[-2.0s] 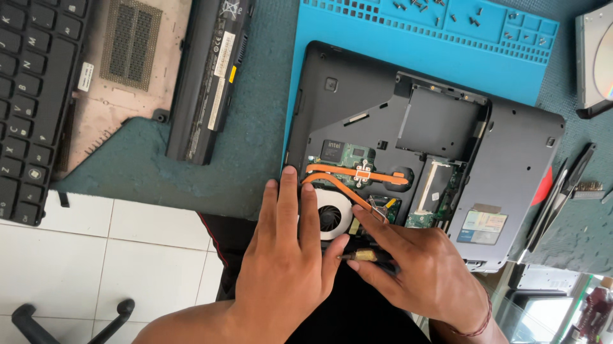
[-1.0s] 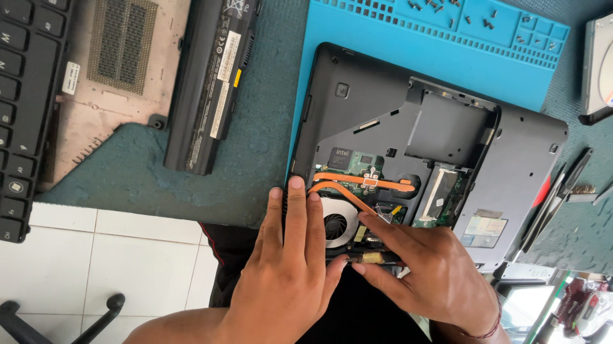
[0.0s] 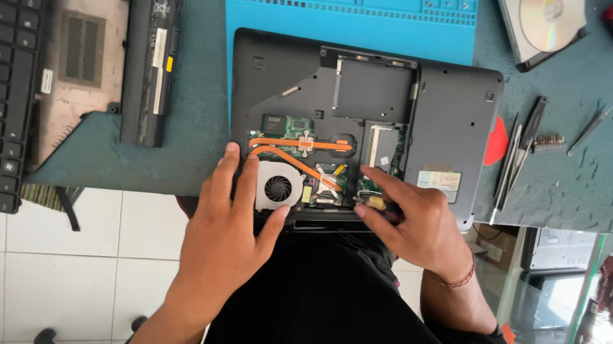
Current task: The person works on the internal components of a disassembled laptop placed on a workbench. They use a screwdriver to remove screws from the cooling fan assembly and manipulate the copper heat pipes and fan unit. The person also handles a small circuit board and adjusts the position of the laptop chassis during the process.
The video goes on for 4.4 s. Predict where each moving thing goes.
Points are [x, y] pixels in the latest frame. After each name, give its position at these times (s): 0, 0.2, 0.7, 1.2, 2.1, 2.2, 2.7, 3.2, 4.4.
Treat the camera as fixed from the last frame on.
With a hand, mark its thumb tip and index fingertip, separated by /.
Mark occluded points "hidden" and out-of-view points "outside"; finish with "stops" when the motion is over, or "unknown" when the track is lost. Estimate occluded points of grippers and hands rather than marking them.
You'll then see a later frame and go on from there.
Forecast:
black and red screwdriver with yellowish collar: [385, 206] [398, 204] [390, 205] [390, 205] [391, 206] [390, 206] [392, 206] [395, 205] [402, 210]
left hand: [283, 209]/[253, 158] [291, 211]/[261, 156] [291, 206]/[259, 153] [290, 206]/[262, 153] [293, 203]/[238, 140] [288, 201]/[223, 137] [300, 220]/[242, 139] [297, 228]/[260, 154] [294, 214]/[264, 168]
right hand: [362, 210]/[365, 170] [373, 205]/[374, 181] [371, 211]/[375, 190] [372, 212]/[375, 192] [372, 217]/[379, 196] [373, 217]/[379, 194] [373, 215]/[379, 193] [396, 212]/[393, 196] [400, 214]/[395, 196]

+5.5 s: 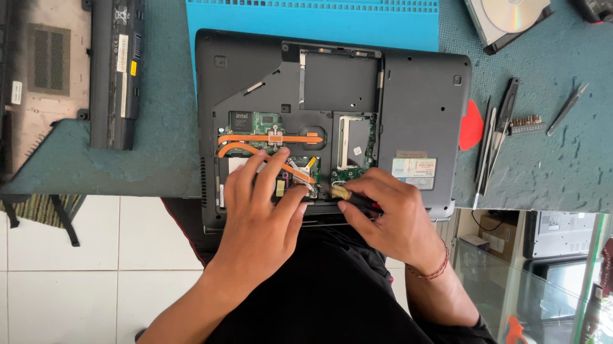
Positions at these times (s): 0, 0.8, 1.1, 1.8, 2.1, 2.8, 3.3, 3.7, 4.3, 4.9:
black and red screwdriver with yellowish collar: [354, 200] [388, 194] [417, 187] [470, 150] [471, 153] [466, 155] stops
left hand: [300, 201]/[303, 193] [300, 180]/[302, 193] [295, 176]/[296, 194] [268, 236]/[218, 180] [268, 236]/[213, 178] [333, 225]/[323, 194] [318, 215]/[303, 195] [313, 209]/[299, 196] [288, 188]/[301, 195] [301, 196]/[292, 197]
right hand: [343, 203]/[345, 191] [375, 199]/[376, 187] [406, 187]/[402, 174] [465, 156]/[472, 145] [468, 158]/[475, 151] [419, 173]/[427, 165] [322, 187]/[320, 190] [318, 186]/[320, 189] [316, 185]/[322, 188] [314, 186]/[321, 181]

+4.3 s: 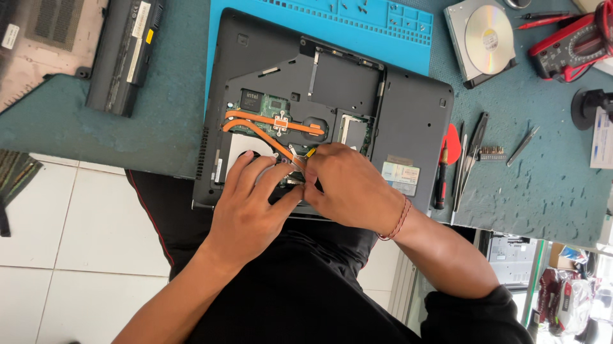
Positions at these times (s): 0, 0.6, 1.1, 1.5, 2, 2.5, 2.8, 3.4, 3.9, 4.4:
left hand: [286, 179]/[298, 188] [295, 190]/[288, 189] [299, 185]/[295, 192] [292, 189]/[302, 179] [289, 182]/[290, 193] [286, 178]/[282, 192] [285, 179]/[291, 192] [268, 175]/[279, 170] [266, 185]/[259, 173] [261, 173]/[269, 167]
right hand: [309, 183]/[314, 187] [307, 184]/[313, 181] [316, 190]/[316, 177] [306, 185]/[309, 180] [312, 187]/[315, 182] [308, 181]/[316, 179] [313, 183]/[319, 184] [314, 171]/[312, 170] [295, 181]/[293, 173] [291, 174]/[292, 175]

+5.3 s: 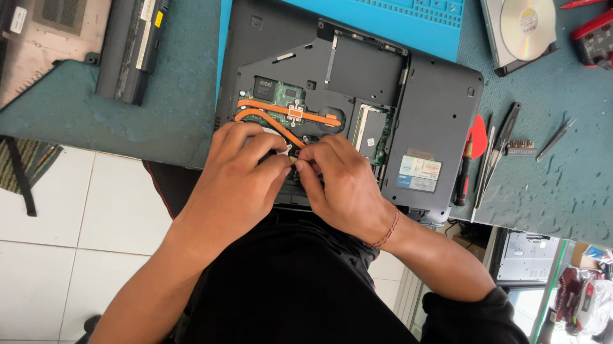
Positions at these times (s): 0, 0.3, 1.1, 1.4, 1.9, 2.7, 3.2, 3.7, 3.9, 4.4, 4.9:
left hand: [286, 162]/[283, 167] [284, 162]/[286, 165] [265, 162]/[277, 161] [238, 168]/[243, 151] [160, 201]/[224, 145] [166, 219]/[234, 186] [188, 205]/[238, 181] [196, 204]/[243, 179] [198, 206]/[243, 178] [206, 202]/[242, 181] [210, 203]/[242, 180]
right hand: [302, 161]/[305, 164] [301, 157]/[301, 160] [300, 166]/[298, 165] [298, 167]/[298, 160] [267, 207]/[259, 173] [309, 180]/[317, 161] [309, 177]/[316, 159] [313, 174]/[319, 160] [313, 174]/[317, 159] [361, 163]/[365, 153] [357, 168]/[361, 160]

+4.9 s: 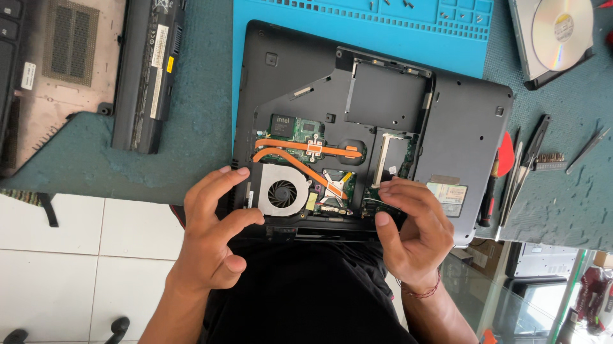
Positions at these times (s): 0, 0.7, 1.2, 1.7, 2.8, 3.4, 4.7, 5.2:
black laptop chassis with exposed fan and heat pipes: [369, 141] [369, 141] [369, 141] [369, 141] [369, 141] [368, 147] [374, 161] [374, 163]
left hand: [234, 266]/[261, 222] [237, 265]/[261, 221] [241, 262]/[261, 222] [240, 262]/[260, 222] [238, 262]/[261, 221] [243, 185]/[228, 150] [232, 210]/[198, 225] [218, 211]/[179, 241]
right hand: [381, 211]/[384, 200] [366, 212]/[367, 203] [364, 213]/[364, 203] [351, 198]/[366, 171] [351, 153]/[348, 145] [460, 180]/[498, 155] [438, 215]/[495, 195] [441, 217]/[491, 194]

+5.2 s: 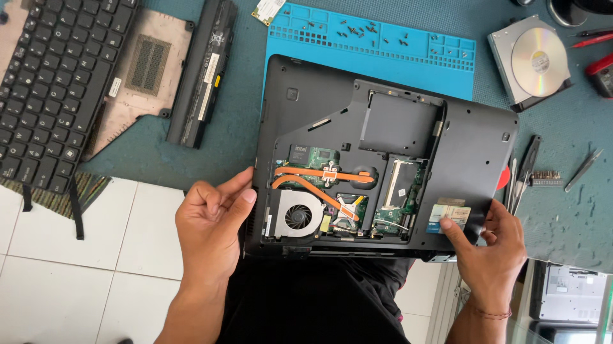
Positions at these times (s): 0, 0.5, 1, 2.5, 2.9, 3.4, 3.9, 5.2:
black laptop chassis with exposed fan and heat pipes: [381, 167] [381, 166] [385, 169] [399, 168] [398, 167] [392, 164] [386, 164] [384, 166]
left hand: [248, 194]/[215, 215] [250, 197]/[216, 216] [255, 204]/[218, 220] [262, 208]/[227, 226] [263, 207]/[228, 225] [259, 198]/[226, 219] [257, 193]/[227, 214] [258, 193]/[222, 207]
right hand: [445, 221]/[491, 202] [449, 219]/[490, 200] [452, 222]/[490, 202] [458, 226]/[498, 209] [459, 226]/[498, 208] [455, 223]/[494, 206] [451, 224]/[494, 207] [449, 224]/[492, 206]

